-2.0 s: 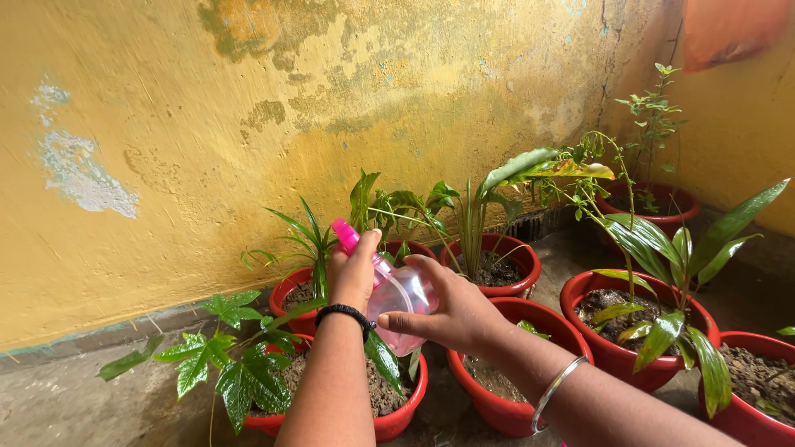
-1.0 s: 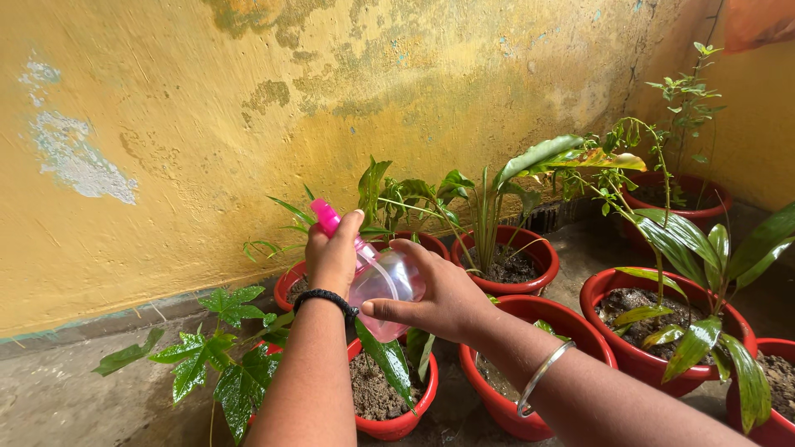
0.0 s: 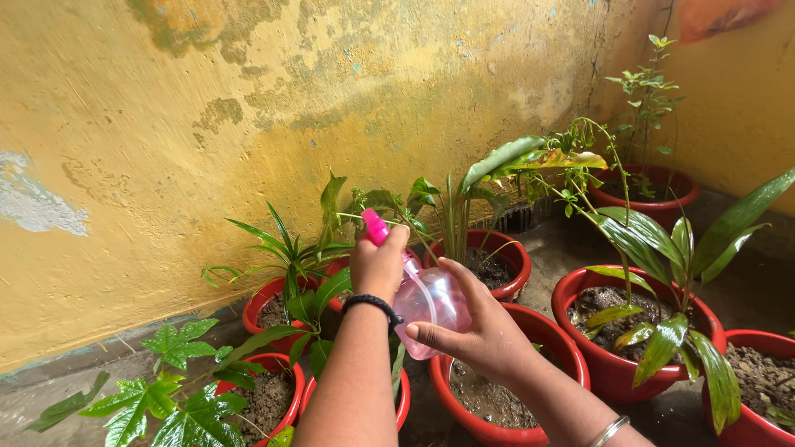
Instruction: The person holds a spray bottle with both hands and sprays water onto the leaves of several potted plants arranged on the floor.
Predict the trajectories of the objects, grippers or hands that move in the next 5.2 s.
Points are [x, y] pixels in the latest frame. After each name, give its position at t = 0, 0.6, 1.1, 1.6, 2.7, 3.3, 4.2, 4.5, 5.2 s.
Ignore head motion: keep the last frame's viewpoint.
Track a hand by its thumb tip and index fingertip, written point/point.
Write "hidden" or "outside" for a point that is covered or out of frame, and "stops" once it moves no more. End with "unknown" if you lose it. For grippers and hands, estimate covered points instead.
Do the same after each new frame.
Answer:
pink spray bottle: [420, 294] [368, 303] [319, 305] [330, 305] [451, 299] [477, 290] [540, 271] [546, 277] [500, 288]
left hand: [401, 229]/[399, 245] [347, 237]/[352, 250] [292, 245]/[300, 250] [305, 243]/[311, 248] [432, 232]/[432, 242] [454, 218]/[443, 229] [530, 199]/[519, 199] [534, 209]/[525, 218] [485, 217]/[478, 226]
right hand: [413, 333]/[444, 261] [363, 357]/[403, 271] [306, 363]/[348, 267] [322, 363]/[362, 268] [451, 356]/[486, 267] [485, 347]/[506, 256] [548, 325]/[581, 244] [555, 332]/[588, 251] [507, 346]/[533, 260]

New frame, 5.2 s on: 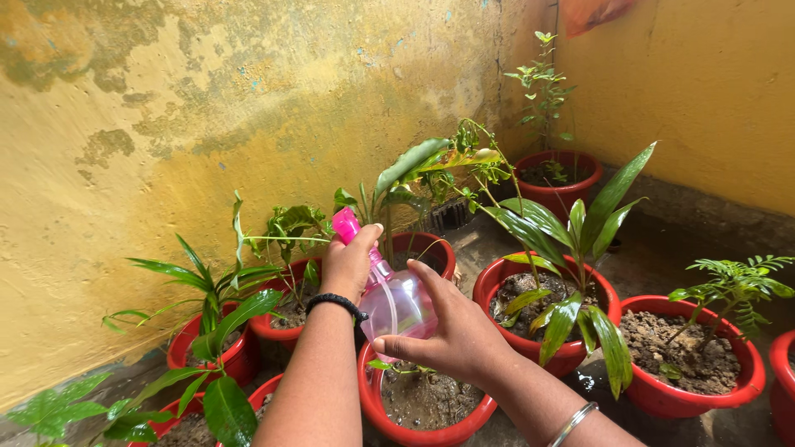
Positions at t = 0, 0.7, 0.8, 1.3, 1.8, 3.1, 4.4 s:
pink spray bottle: [390, 293] [378, 313] [381, 314] [474, 296] [544, 290] [586, 312] [582, 307]
left hand: [375, 225]/[375, 233] [361, 242]/[362, 245] [366, 240]/[365, 243] [470, 218]/[469, 229] [542, 211]/[533, 221] [598, 238]/[592, 245] [581, 228]/[562, 236]
right hand: [379, 352]/[414, 262] [373, 377]/[399, 277] [375, 377]/[402, 278] [478, 332]/[489, 264] [546, 324]/[545, 268] [585, 351]/[590, 301] [596, 340]/[587, 286]

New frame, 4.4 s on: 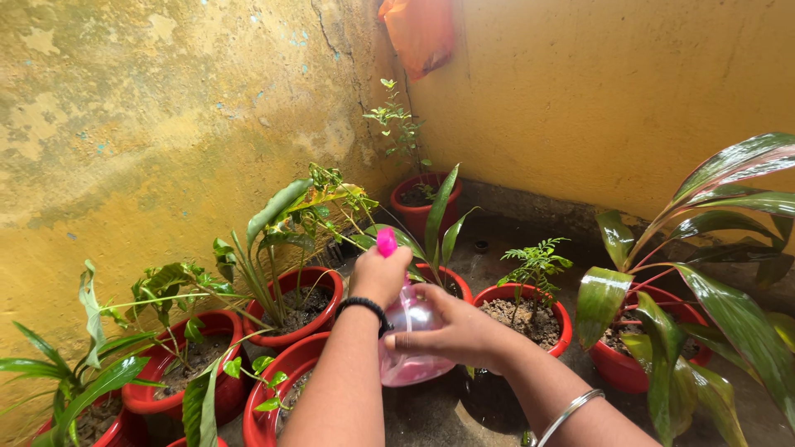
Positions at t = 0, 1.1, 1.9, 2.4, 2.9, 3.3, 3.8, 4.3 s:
pink spray bottle: [407, 317] [390, 307] [369, 330] [442, 331] [492, 316] [508, 321] [524, 321] [589, 299]
left hand: [404, 249]/[397, 258] [380, 272]/[385, 294] [372, 368]/[368, 300] [447, 370]/[444, 302] [492, 367]/[489, 284] [508, 372]/[497, 288] [529, 378]/[517, 288] [599, 371]/[564, 245]
right hand: [392, 343]/[406, 298] [373, 330]/[399, 285] [398, 253]/[392, 272] [484, 233]/[463, 262] [520, 240]/[519, 257] [528, 247]/[526, 263] [546, 243]/[542, 259] [634, 210]/[629, 227]

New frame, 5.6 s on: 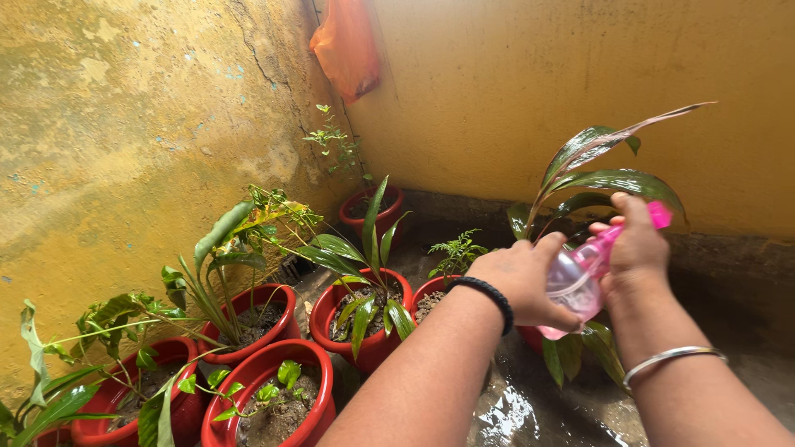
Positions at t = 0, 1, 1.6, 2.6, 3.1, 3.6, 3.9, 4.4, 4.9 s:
pink spray bottle: [579, 276] [519, 287] [547, 255] [518, 271] [459, 293] [410, 308] [409, 307] [441, 302] [416, 319]
left hand: [576, 336]/[556, 235] [513, 349]/[491, 255] [538, 318]/[522, 218] [513, 335]/[494, 239] [462, 352]/[432, 263] [411, 366]/[379, 283] [411, 366]/[379, 283] [443, 358]/[410, 277] [404, 358]/[385, 295]
right hand: [620, 195]/[621, 211] [545, 217]/[539, 233] [583, 177]/[579, 185] [550, 197]/[550, 211] [475, 220]/[478, 233] [418, 237]/[425, 249] [416, 238]/[422, 246] [447, 233]/[453, 241] [416, 242]/[423, 248]

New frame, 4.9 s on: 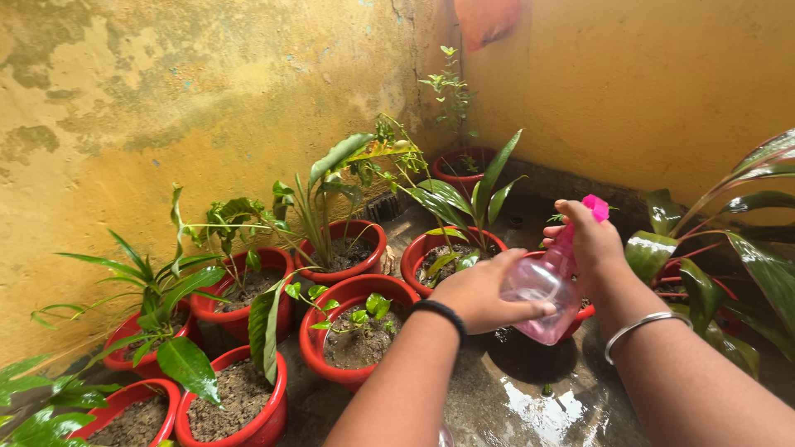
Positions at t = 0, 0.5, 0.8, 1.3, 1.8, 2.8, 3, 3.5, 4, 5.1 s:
pink spray bottle: [550, 283] [486, 295] [460, 296] [448, 296] [456, 294] [488, 290] [491, 294] [460, 298] [399, 331] [345, 327]
left hand: [551, 317]/[522, 250] [456, 295]/[450, 291] [442, 301]/[445, 294] [431, 298]/[435, 297] [438, 299]/[442, 294] [457, 295]/[463, 289] [464, 298]/[467, 294] [432, 300]/[435, 299] [405, 335]/[358, 276] [334, 282]/[328, 281]
right hand: [562, 203]/[563, 213] [487, 211]/[488, 225] [453, 218]/[458, 227] [447, 219]/[452, 231] [458, 213]/[462, 225] [490, 208]/[493, 228] [499, 211]/[500, 232] [463, 215]/[461, 233] [350, 275]/[369, 263] [333, 333]/[353, 296]

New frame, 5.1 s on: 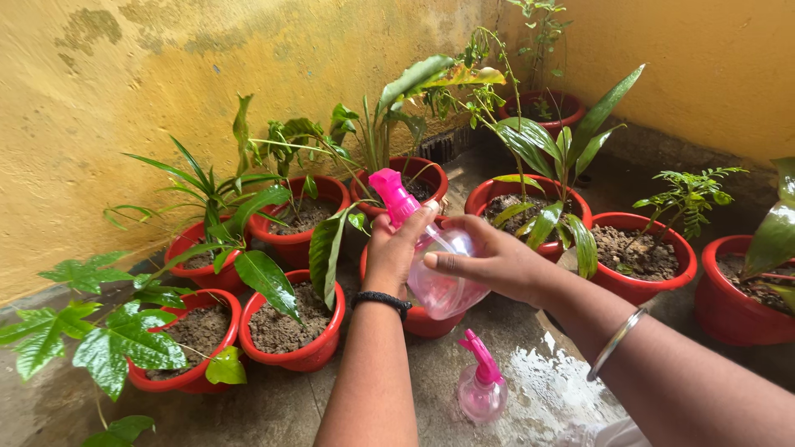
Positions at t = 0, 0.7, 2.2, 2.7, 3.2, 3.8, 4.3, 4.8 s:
pink spray bottle: [435, 258] [429, 274] [404, 280] [368, 291] [353, 294] stops
left hand: [428, 208]/[414, 209] [409, 210]/[408, 224] [372, 223]/[363, 226] [329, 227]/[315, 235] [315, 227]/[302, 234] [303, 224]/[277, 225] [305, 232]/[292, 238] [303, 224]/[294, 230]
right hand: [435, 261]/[444, 227] [418, 283]/[433, 242] [399, 309]/[403, 238] [370, 329]/[376, 237] [351, 334]/[359, 243] [346, 329]/[354, 246] [348, 333]/[355, 251] [350, 340]/[356, 245]

